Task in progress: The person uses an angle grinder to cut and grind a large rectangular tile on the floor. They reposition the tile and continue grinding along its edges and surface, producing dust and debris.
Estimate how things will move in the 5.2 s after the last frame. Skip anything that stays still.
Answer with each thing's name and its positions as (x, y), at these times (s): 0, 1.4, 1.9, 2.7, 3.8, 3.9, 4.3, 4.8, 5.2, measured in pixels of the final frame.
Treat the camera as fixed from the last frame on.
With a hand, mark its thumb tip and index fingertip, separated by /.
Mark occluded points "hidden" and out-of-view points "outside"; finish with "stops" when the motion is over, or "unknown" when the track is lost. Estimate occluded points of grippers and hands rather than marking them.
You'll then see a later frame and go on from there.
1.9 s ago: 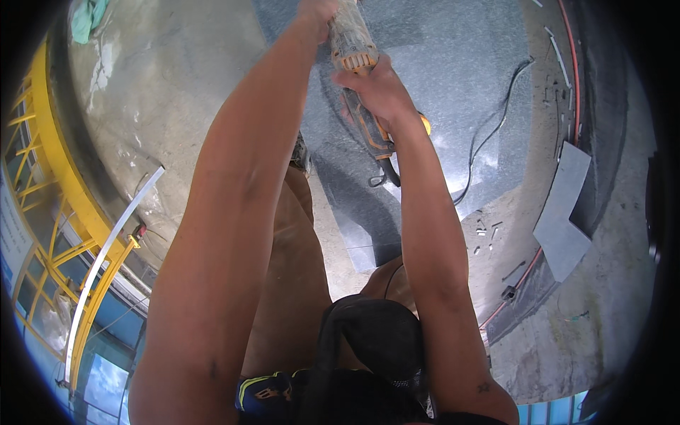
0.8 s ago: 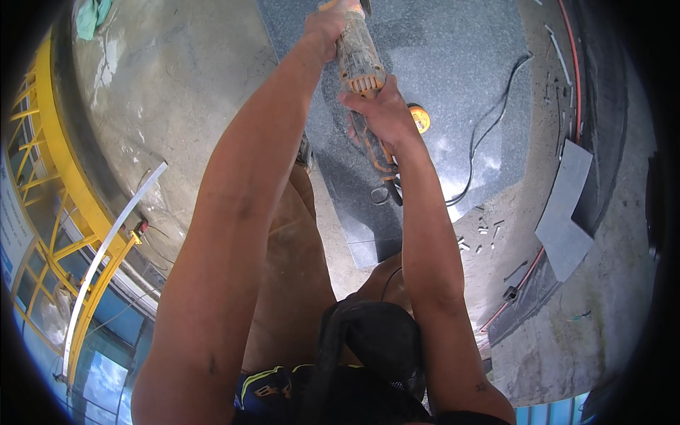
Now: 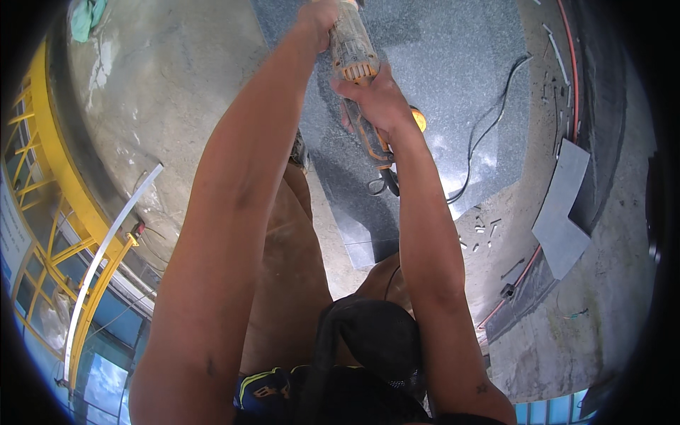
orange corded angle grinder: (358, 66) (359, 72) (359, 65) (363, 86) (359, 69) (357, 62) (360, 76) (361, 83) (358, 67)
left hand: outside/(352, 4) outside/(355, 6) outside/(353, 4) (346, 8)/(355, 15) (345, 1)/(353, 7) (346, 1)/(353, 6) (350, 6)/(356, 11) (353, 9)/(356, 16) (348, 2)/(352, 9)
right hand: (332, 82)/(363, 74) (335, 91)/(364, 81) (333, 81)/(364, 73) (339, 106)/(368, 95) (334, 88)/(363, 79) (333, 82)/(362, 74) (336, 95)/(364, 84) (338, 104)/(366, 92) (335, 86)/(365, 77)

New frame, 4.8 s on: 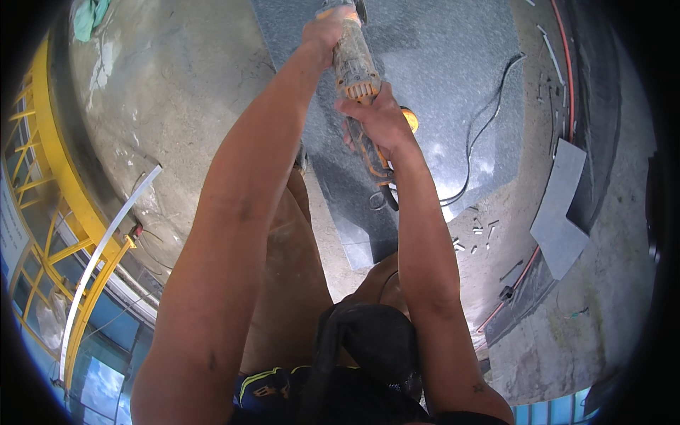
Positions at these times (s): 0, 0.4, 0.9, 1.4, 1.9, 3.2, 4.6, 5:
orange corded angle grinder: (358, 83) (356, 68) (359, 84) (362, 94) (360, 86) (363, 98) stops
left hand: (350, 11)/(353, 18) (346, 5)/(350, 12) (348, 14)/(352, 19) (351, 19)/(352, 33) (352, 17)/(354, 21) (355, 22)/(352, 35) stops
right hand: (336, 101)/(364, 91) (334, 84)/(362, 77) (337, 103)/(365, 93) (340, 115)/(367, 104) (337, 105)/(365, 94) (341, 119)/(369, 106) stops

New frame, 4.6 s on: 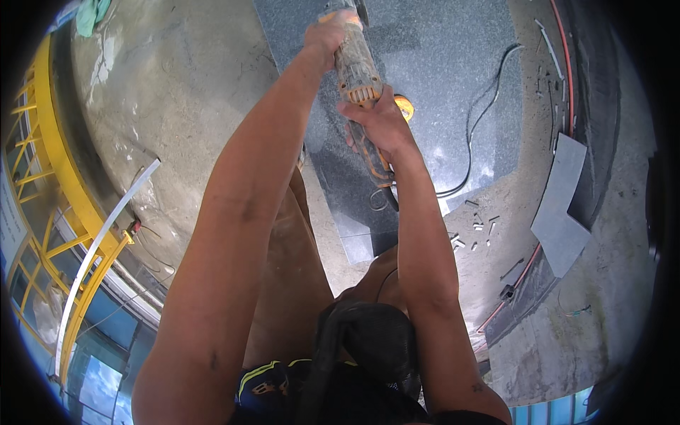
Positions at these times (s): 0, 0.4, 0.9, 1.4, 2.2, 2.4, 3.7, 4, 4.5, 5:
orange corded angle grinder: (359, 85) (357, 82) (357, 70) (359, 87) (359, 84) (357, 74) (364, 101) (361, 92) (356, 71) (362, 96)
left hand: (352, 12)/(350, 26) (351, 12)/(345, 25) (348, 7)/(352, 13) (352, 13)/(352, 26) (350, 12)/(350, 26) (350, 9)/(352, 17) (355, 28)/(354, 42) (354, 18)/(355, 32) (346, 4)/(349, 18) (355, 24)/(353, 35)
right hand: (338, 104)/(366, 94) (337, 101)/(363, 91) (335, 86)/(361, 79) (339, 106)/(365, 96) (337, 103)/(363, 93) (335, 91)/(362, 83) (342, 124)/(368, 113) (340, 115)/(366, 104) (335, 89)/(362, 84) (341, 117)/(367, 107)

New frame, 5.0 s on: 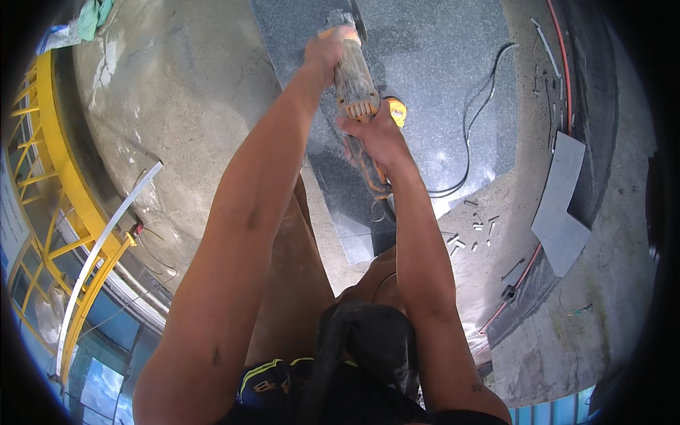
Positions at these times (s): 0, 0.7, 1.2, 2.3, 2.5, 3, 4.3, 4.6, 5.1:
orange corded angle grinder: (358, 98) (355, 82) (358, 95) (360, 115) (357, 97) (340, 66) (257, 216) (246, 237) (305, 378)
left hand: (350, 28)/(350, 39) (343, 14)/(346, 25) (348, 25)/(351, 38) (355, 42)/(343, 54) (348, 27)/(347, 40) (332, 7)/(335, 20) (228, 191)/(257, 179) (209, 217)/(232, 186) (244, 413)/(259, 367)
right hand: (337, 119)/(363, 108) (333, 103)/(360, 94) (337, 117)/(363, 106) (339, 137)/(363, 125) (335, 120)/(359, 109) (317, 95)/(353, 79) (445, 159)/(466, 138) (470, 211)/(495, 199) (507, 270)/(526, 257)

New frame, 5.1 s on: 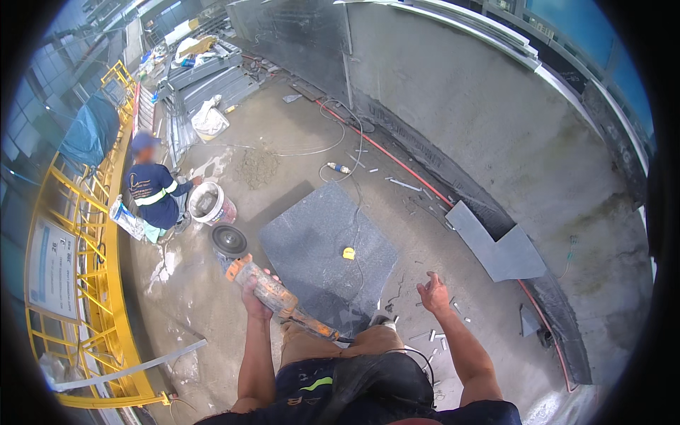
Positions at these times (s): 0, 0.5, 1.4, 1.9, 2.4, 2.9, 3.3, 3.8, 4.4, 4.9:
orange corded angle grinder: (272, 293) (271, 272) (219, 205) (179, 165) (120, 179) (80, 237) (116, 258) (67, 258) (117, 275) (212, 281)
left hand: (250, 278)/(259, 269) (246, 258)/(263, 242) (192, 186)/(212, 170) (137, 148)/(159, 132) (85, 177)/(98, 154) (50, 236)/(57, 218) (91, 251)/(98, 238) (46, 250)/(48, 255) (97, 264)/(103, 258) (201, 273)/(202, 266)
right hand: (415, 289)/(426, 276) (373, 326)/(376, 326) outside outside (318, 421)/(321, 423) (319, 422)/(324, 424) (321, 404)/(327, 415) (325, 337)/(334, 348) (323, 317)/(334, 327) (303, 300)/(311, 308)

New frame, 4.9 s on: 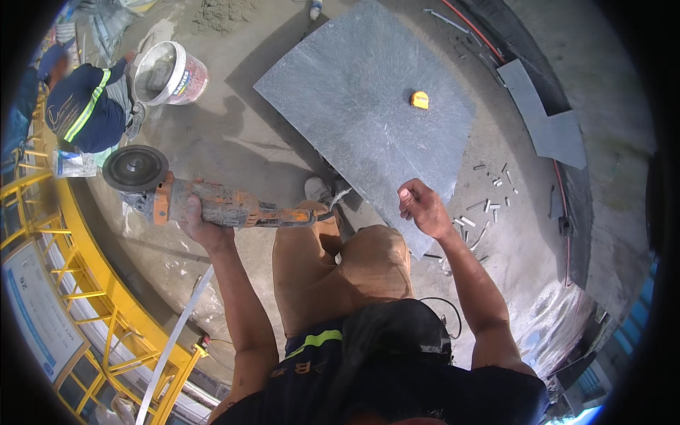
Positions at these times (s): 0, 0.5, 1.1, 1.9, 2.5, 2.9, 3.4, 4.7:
orange corded angle grinder: (216, 203) (275, 158) (306, 173) (289, 164) (259, 198) (233, 210) (322, 144) (354, 130)
left hand: (191, 199)/(184, 180) (257, 146)/(245, 128) (311, 167)/(288, 142) (252, 139)/(261, 136) (223, 167)/(224, 164) (204, 176)/(201, 173) (285, 104)/(301, 106) (319, 92)/(325, 91)
right hand: (398, 189)/(400, 197) (336, 176)/(345, 154) (322, 217)/(324, 161) (304, 200)/(306, 161) (296, 238)/(291, 207) (281, 264)/(277, 226) (332, 183)/(340, 146) (357, 151)/(364, 131)

